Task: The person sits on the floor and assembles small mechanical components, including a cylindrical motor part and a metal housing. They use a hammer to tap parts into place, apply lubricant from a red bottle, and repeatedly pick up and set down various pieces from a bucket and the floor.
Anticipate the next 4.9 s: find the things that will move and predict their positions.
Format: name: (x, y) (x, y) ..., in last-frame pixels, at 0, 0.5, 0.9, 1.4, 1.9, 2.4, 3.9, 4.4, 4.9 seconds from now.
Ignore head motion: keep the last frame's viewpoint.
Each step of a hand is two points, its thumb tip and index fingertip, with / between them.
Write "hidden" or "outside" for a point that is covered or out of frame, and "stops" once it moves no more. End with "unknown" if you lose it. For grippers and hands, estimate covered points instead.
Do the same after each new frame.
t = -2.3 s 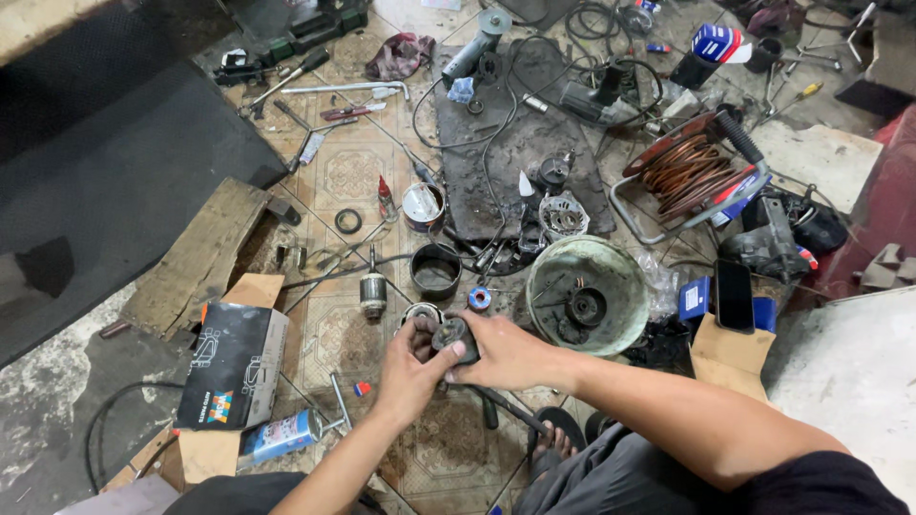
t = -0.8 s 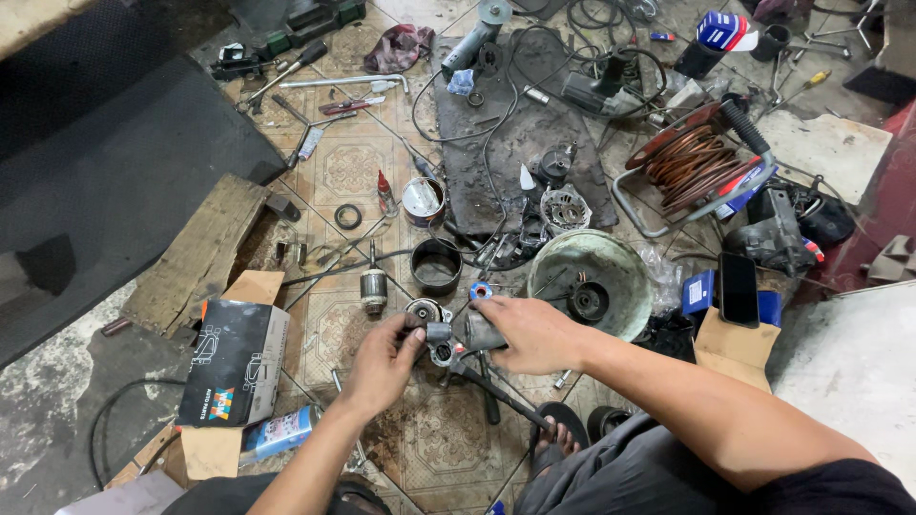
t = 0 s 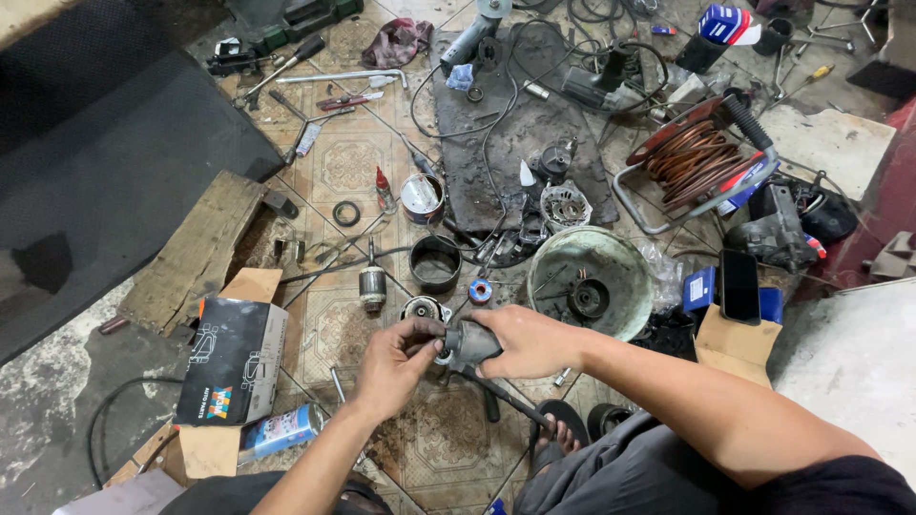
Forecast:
gray cylindrical solenoid housing: (477, 342) (477, 349) (477, 352) (476, 352) (477, 353) (477, 354) (462, 300) (406, 295) (413, 291)
left hand: (439, 345)/(443, 334) (450, 354)/(453, 343) (449, 357)/(447, 348) (450, 356)/(446, 345) (451, 358)/(447, 348) (451, 356)/(447, 346) (467, 326)/(461, 298) (401, 302)/(407, 291) (410, 298)/(413, 287)
right hand: (486, 372)/(461, 326) (487, 377)/(467, 332) (489, 375)/(467, 327) (491, 376)/(468, 330) (493, 378)/(469, 328) (491, 377)/(470, 332) (460, 334)/(460, 253) (606, 242)/(604, 225) (568, 291)/(567, 280)

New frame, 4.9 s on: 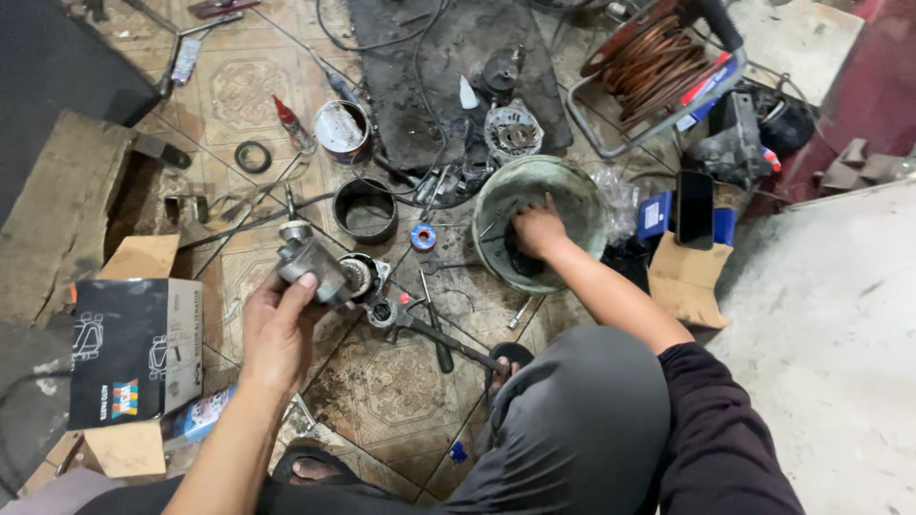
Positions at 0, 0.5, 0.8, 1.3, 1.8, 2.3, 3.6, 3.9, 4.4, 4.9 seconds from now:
gray cylindrical solenoid housing: (313, 269) (348, 251) (366, 247) (332, 254) (292, 272) (274, 302) (306, 295) (321, 309) (316, 325) (315, 343)
left hand: (309, 279)/(316, 263) (354, 266)/(351, 239) (374, 264)/(367, 229) (340, 268)/(342, 243) (291, 263)/(304, 245) (300, 301)/(300, 290) (325, 303)/(307, 286) (342, 335)/(321, 295) (332, 357)/(316, 310) (335, 367)/(319, 334)
right hand: (516, 235)/(515, 222) (503, 240)/(505, 231) (500, 246)/(502, 249) (527, 187)/(519, 191) (340, 223)/(318, 221) (416, 202)/(403, 212) (389, 258)/(384, 267) (343, 296)/(339, 288) (341, 297)/(342, 289) (425, 274)/(419, 282)

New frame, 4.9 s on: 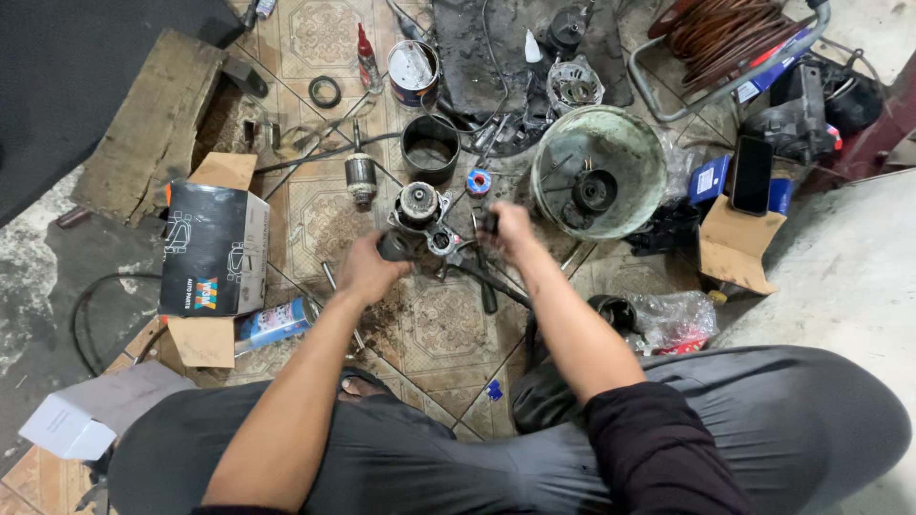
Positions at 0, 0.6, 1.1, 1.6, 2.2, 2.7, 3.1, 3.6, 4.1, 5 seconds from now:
gray cylindrical solenoid housing: (392, 248) (400, 275) (410, 264) (418, 257) hidden hidden hidden hidden hidden (410, 278)
black round motor end cap: (594, 192) (594, 192) (594, 192) (594, 192) (594, 192) (589, 183) (525, 125) (463, 254) (418, 273) (353, 244)
left hand: (409, 270)/(394, 242) (416, 274)/(395, 276) (427, 268)/(399, 256) (427, 272)/(419, 250) (437, 275)/(419, 253) (437, 267)/(420, 249) (432, 263)/(412, 248) (455, 255)/(458, 257) (409, 272)/(412, 270) (347, 239)/(343, 235)
right hand: (491, 203)/(484, 210) (408, 264)/(421, 235) (416, 251)/(426, 233) (431, 255)/(429, 235) (572, 209)/(576, 214) (579, 199)/(609, 153) (519, 154)/(538, 94) (460, 277)/(483, 238) (610, 141)/(611, 135) outside

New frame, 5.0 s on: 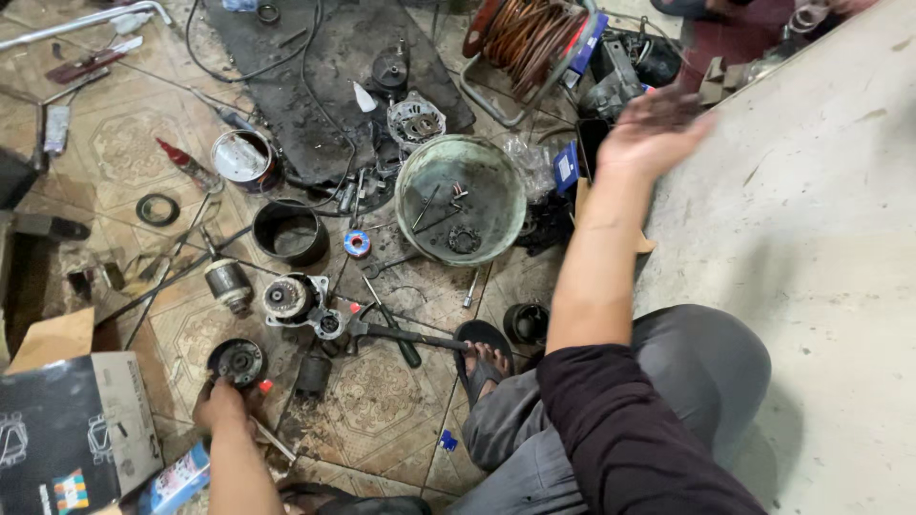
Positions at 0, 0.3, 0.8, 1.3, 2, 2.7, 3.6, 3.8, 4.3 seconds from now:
gray cylindrical solenoid housing: (313, 375) (313, 375) (305, 370) (238, 378) (109, 414) (50, 327) (142, 374) (132, 394) (125, 403)
black round motor end cap: (236, 363) (231, 368) (217, 372) stops
lubricant bottle with red nozzle: (190, 167) (190, 167) (190, 167) (190, 167) (190, 167) (184, 165) (324, 220) (345, 245) (302, 257)
left hand: (221, 366)/(218, 361) (210, 368)/(201, 380) (325, 383)/(288, 365) (257, 395)/(212, 362) (144, 422)/(66, 389) (70, 330)/(7, 297) (148, 418)/(86, 360) (133, 442)/(76, 380) (124, 450)/(74, 384)
right hand: (714, 115)/(684, 95) (770, 57)/(716, 47) (611, 57)/(599, 56) (236, 360)/(235, 345) (143, 224)/(151, 202) (97, 155)/(114, 145) (288, 314)/(240, 258) (291, 331)/(224, 299) (198, 366)/(102, 363)

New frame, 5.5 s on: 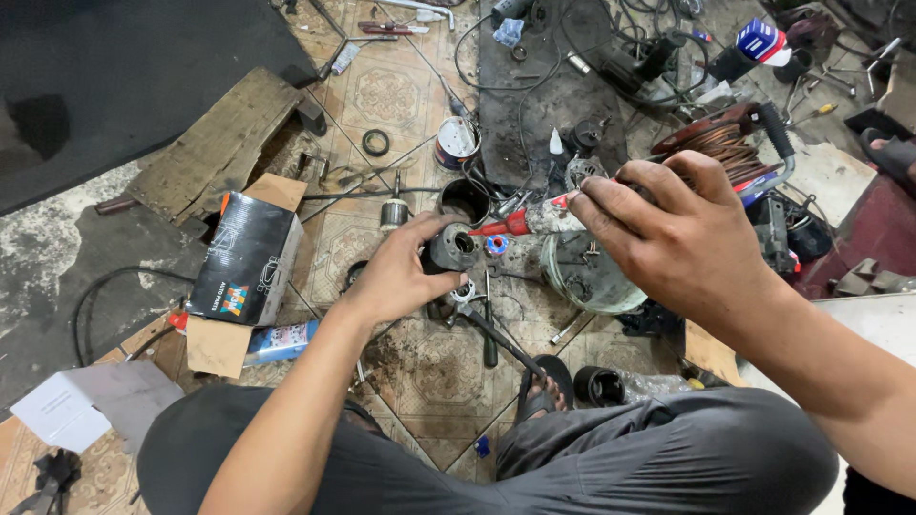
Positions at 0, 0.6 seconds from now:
gray cylindrical solenoid housing: (449, 250) (432, 228)
lubricant bottle with red nozzle: (541, 217) (523, 267)
left hand: (461, 281)/(459, 221) (446, 259)/(436, 204)
right hand: (611, 226)/(580, 198) (510, 285)/(521, 264)

